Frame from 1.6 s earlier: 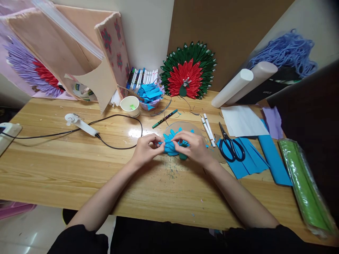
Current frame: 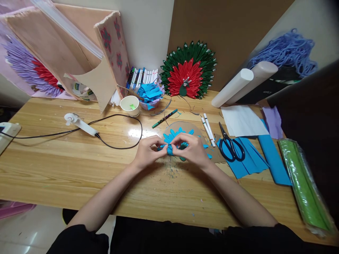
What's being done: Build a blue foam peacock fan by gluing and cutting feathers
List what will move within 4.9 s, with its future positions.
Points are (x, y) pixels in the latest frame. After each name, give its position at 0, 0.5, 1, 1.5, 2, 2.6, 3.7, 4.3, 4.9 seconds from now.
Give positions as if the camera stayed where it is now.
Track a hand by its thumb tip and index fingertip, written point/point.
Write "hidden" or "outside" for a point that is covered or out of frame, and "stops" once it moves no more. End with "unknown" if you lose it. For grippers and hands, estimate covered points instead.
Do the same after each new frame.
small blue feather piece: (169, 149) (168, 146) (167, 143) (168, 141) (169, 143) (169, 141) (68, 147) (62, 150) (65, 151)
white hot glue gun: (81, 124) (81, 124) (81, 124) (81, 124) (81, 124) (81, 124) (68, 129) (69, 147) (70, 148)
left hand: (169, 147)/(167, 149) (167, 146)/(165, 147) (166, 145)/(164, 146) (170, 143)/(166, 143) (170, 144)/(168, 146) (170, 144)/(167, 145) (59, 149)/(66, 148) (53, 152)/(59, 152) (57, 152)/(62, 152)
right hand: (172, 146)/(172, 147) (172, 145)/(171, 145) (174, 144)/(171, 139) (171, 142)/(170, 141) (170, 144)/(169, 142) (171, 141)/(172, 141) (79, 135)/(82, 131) (85, 153)/(90, 155) (85, 154)/(85, 154)

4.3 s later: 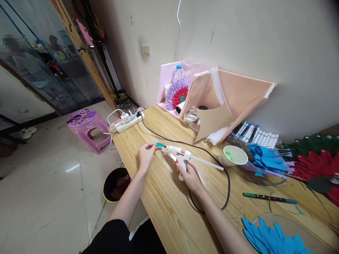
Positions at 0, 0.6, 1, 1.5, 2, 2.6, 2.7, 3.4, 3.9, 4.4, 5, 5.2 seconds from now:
small blue feather piece: (159, 145) (161, 147) (161, 147) (160, 145) (178, 155) (191, 164) (191, 164) (192, 165) (193, 168) stops
white hot glue gun: (179, 155) (177, 155) (177, 154) (180, 150) (185, 141) stops
left hand: (156, 143)/(156, 144) (159, 145)/(159, 146) (159, 145)/(159, 146) (157, 143)/(156, 145) (175, 153)/(174, 155) (190, 160)/(186, 163) (190, 160)/(186, 163) (191, 162)/(187, 163) (194, 164)/(190, 166) (195, 165)/(190, 167) (191, 163)/(189, 161) (192, 168)/(194, 164)
right hand: (177, 163)/(175, 165) (176, 164)/(173, 161) (177, 164)/(173, 160) (179, 158)/(175, 156) (185, 149)/(187, 143) (199, 170)/(196, 168) (199, 171)/(196, 168) (199, 171)/(197, 171) stops

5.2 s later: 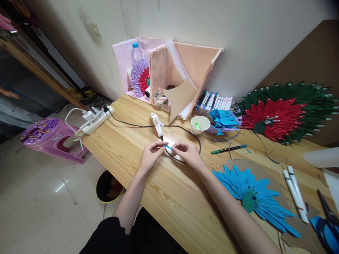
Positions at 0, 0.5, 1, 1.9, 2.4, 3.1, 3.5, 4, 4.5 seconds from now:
small blue feather piece: (168, 147) (169, 149) (155, 142) (141, 142) (142, 143) (141, 142) (137, 140) (148, 146) (205, 160)
white hot glue gun: (157, 125) (157, 125) (157, 125) (160, 142) (159, 143) (159, 144) (160, 127) (153, 127) (155, 125)
left hand: (166, 147)/(167, 144) (167, 147)/(167, 145) (152, 140)/(152, 142) (139, 142)/(138, 141) (140, 143)/(140, 141) (140, 143)/(139, 141) (135, 142)/(134, 140) (145, 149)/(144, 146) (202, 161)/(200, 156)
right hand: (172, 149)/(171, 150) (170, 148)/(171, 149) (170, 132)/(168, 132) (160, 149)/(159, 153) (159, 150)/(158, 152) (159, 150)/(158, 154) (158, 134)/(157, 138) (156, 134)/(157, 129) (240, 164)/(231, 162)

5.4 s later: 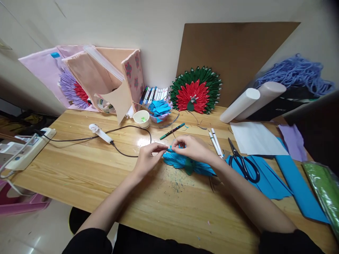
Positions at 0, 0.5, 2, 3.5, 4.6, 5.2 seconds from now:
small blue feather piece: (170, 149) (170, 148) (163, 146) (165, 151) (168, 155) (169, 155)
left hand: (167, 151)/(170, 149) (166, 151)/(170, 150) (161, 145)/(160, 153) (163, 149)/(163, 150) (168, 154)/(167, 154) (166, 153)/(166, 154)
right hand: (175, 148)/(173, 151) (173, 149)/(172, 151) (178, 152)/(173, 151) (171, 157)/(171, 158) (174, 160)/(174, 161) (176, 156)/(173, 156)

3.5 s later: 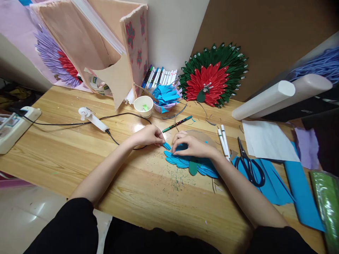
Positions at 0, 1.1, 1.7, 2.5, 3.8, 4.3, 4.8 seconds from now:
small blue feather piece: (167, 146) (170, 151) (171, 151) (171, 151) (173, 152) (173, 152) (177, 149)
left hand: (165, 143)/(165, 145) (170, 150)/(169, 150) (168, 148)/(168, 149) (167, 148)/(167, 149) (169, 151)/(170, 152) (171, 149)/(167, 149) (175, 153)/(177, 155)
right hand: (174, 154)/(174, 155) (177, 157)/(176, 158) (179, 153)/(176, 152) (177, 152)/(177, 153) (177, 152)/(176, 152) (176, 152)/(176, 152) (198, 142)/(195, 144)

